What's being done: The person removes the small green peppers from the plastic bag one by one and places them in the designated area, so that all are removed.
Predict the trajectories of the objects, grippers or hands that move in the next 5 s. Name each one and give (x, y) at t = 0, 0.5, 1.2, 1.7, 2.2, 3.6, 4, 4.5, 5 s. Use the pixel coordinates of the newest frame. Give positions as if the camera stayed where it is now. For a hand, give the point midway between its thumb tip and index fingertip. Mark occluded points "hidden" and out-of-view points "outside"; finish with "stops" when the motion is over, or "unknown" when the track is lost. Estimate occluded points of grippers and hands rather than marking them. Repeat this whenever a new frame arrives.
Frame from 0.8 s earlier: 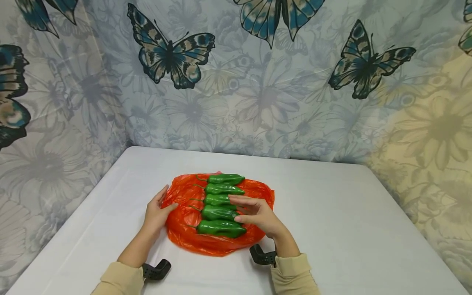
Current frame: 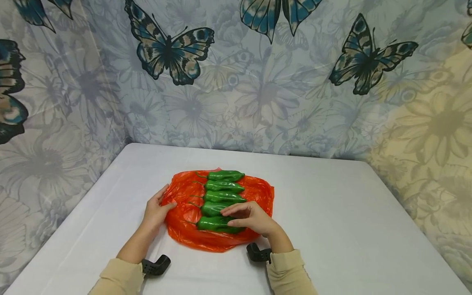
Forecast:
green pepper: (220, 224) (218, 225) (218, 229) (227, 214) (250, 190) (300, 171) (300, 176) stops
right hand: (231, 221) (227, 228) (227, 231) (238, 214) (261, 190) (311, 169) (310, 174) stops

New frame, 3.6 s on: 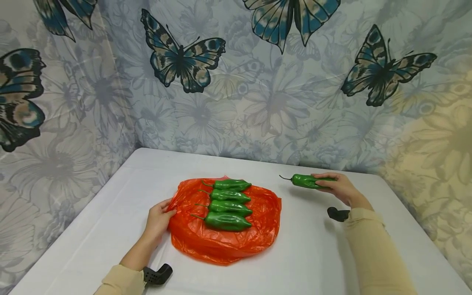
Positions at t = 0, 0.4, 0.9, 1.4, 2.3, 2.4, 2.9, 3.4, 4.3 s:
right hand: (321, 180) (320, 185) (318, 186) (317, 185) (319, 187) (320, 187) (320, 186) (326, 171) (326, 175)

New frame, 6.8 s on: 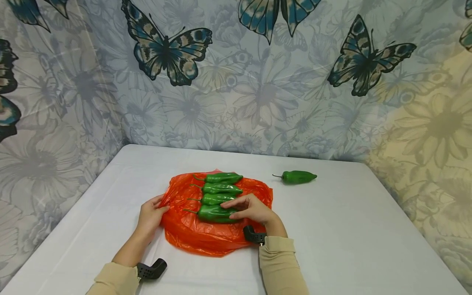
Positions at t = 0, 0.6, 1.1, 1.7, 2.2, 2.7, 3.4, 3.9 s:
green pepper: (220, 214) (218, 218) (218, 219) (218, 222) (218, 217) (215, 214) (218, 204) (235, 193)
right hand: (233, 214) (231, 219) (231, 221) (231, 222) (232, 216) (227, 211) (232, 202) (253, 191)

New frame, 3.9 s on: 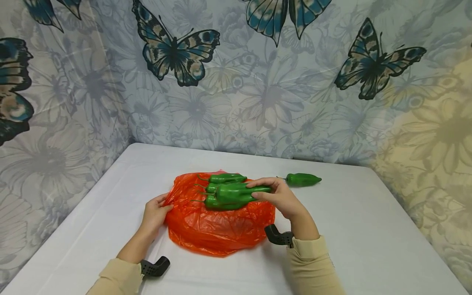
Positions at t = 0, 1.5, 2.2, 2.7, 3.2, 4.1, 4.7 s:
green pepper: (240, 193) (298, 187) (311, 181) (312, 188) (309, 193) (308, 198) (307, 197)
right hand: (257, 192) (313, 188) (326, 183) (328, 188) (324, 193) (321, 198) (320, 198)

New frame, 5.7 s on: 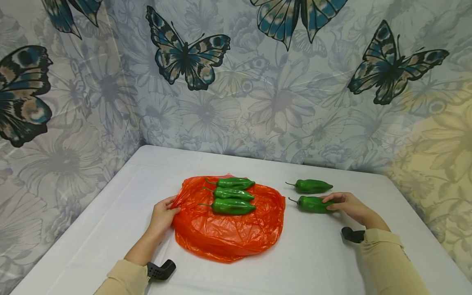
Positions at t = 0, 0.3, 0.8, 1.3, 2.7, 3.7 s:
right hand: (332, 207) (331, 206) (334, 194) (329, 181) (276, 181) (246, 197)

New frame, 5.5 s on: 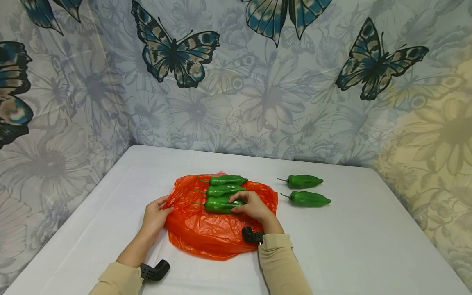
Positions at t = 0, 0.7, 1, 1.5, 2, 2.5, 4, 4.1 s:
green pepper: (226, 206) (224, 201) (224, 201) (234, 192) (251, 194) (278, 198) (314, 217) (315, 219)
right hand: (237, 207) (234, 202) (234, 200) (246, 192) (263, 195) (291, 200) (327, 218) (329, 219)

